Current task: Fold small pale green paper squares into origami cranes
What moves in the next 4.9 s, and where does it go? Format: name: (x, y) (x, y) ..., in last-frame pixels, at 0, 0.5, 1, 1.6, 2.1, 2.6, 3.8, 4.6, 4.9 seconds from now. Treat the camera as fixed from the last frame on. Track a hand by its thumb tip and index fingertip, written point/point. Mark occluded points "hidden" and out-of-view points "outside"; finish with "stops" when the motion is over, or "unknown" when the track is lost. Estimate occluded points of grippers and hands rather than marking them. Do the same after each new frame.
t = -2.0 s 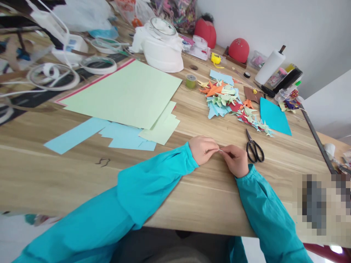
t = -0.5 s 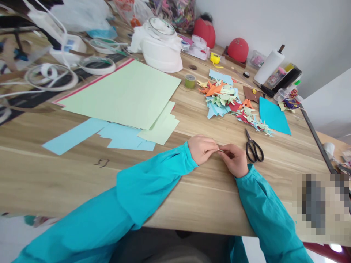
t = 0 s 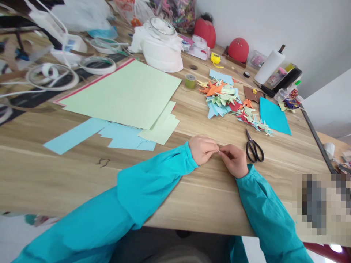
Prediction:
pale green origami crane: (219, 150) (214, 147) (220, 150) (218, 143) (223, 151) (222, 150) (221, 152) (225, 154) (224, 154)
left hand: (219, 150)/(219, 154) (219, 149)/(222, 141) (219, 151)/(219, 153) (220, 145)/(220, 142) (221, 152)/(220, 152) (223, 154)/(224, 147) (227, 157)/(223, 158) (227, 152)/(224, 154) (225, 152)/(222, 157)
right hand: (220, 153)/(218, 153) (223, 149)/(221, 150) (222, 152)/(218, 153) (224, 148)/(223, 149) (217, 155)/(218, 153) (225, 151)/(224, 151) (224, 154)/(223, 155) stops

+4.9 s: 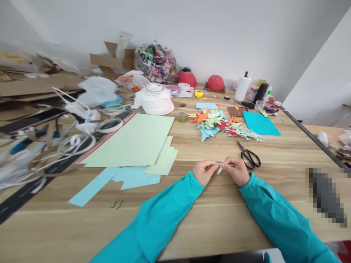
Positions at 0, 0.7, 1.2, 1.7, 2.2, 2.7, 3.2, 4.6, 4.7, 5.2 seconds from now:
left hand: (221, 165)/(220, 171) (218, 165)/(220, 165) (217, 166)/(221, 161) (217, 166)/(219, 165) (217, 166)/(220, 165) (219, 167)/(221, 163) (218, 166)/(221, 162) (217, 163)/(220, 162) (216, 162)/(219, 161) (217, 162)/(221, 162)
right hand: (220, 166)/(222, 170) (220, 166)/(217, 163) (220, 167)/(217, 167) (220, 166)/(218, 166) stops

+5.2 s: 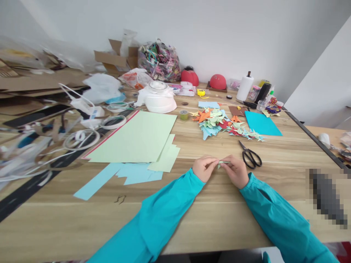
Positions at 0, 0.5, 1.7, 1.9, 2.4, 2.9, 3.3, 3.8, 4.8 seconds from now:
right hand: (221, 164)/(219, 162) (223, 163)/(220, 160) (221, 165)/(224, 166) (223, 163)/(225, 164) (220, 167)/(220, 174) (224, 161)/(224, 168) (230, 156)/(229, 158) (224, 162)/(224, 162) (223, 164)/(221, 163)

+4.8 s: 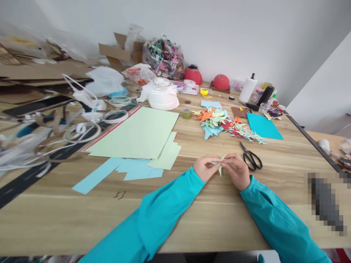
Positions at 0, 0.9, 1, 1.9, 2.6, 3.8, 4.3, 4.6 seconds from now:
pale green origami crane: (220, 164) (220, 159) (221, 158) (219, 157) (217, 157) (215, 163) (217, 160) (215, 159)
left hand: (221, 165)/(224, 162) (223, 164)/(219, 148) (223, 165)/(217, 147) (223, 162)/(222, 157) (221, 160)/(220, 156) (224, 166)/(223, 164) (222, 160)/(222, 161) (221, 157)/(220, 159)

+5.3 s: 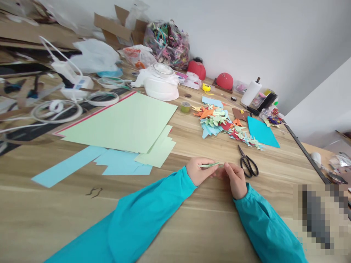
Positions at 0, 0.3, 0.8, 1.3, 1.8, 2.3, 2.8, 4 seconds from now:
right hand: (225, 164)/(219, 176) (221, 168)/(220, 169) (218, 171)/(219, 169) (221, 169)/(218, 168) (217, 172)/(219, 173) (218, 170)/(218, 172) (221, 168)/(222, 169) (223, 168)/(223, 168)

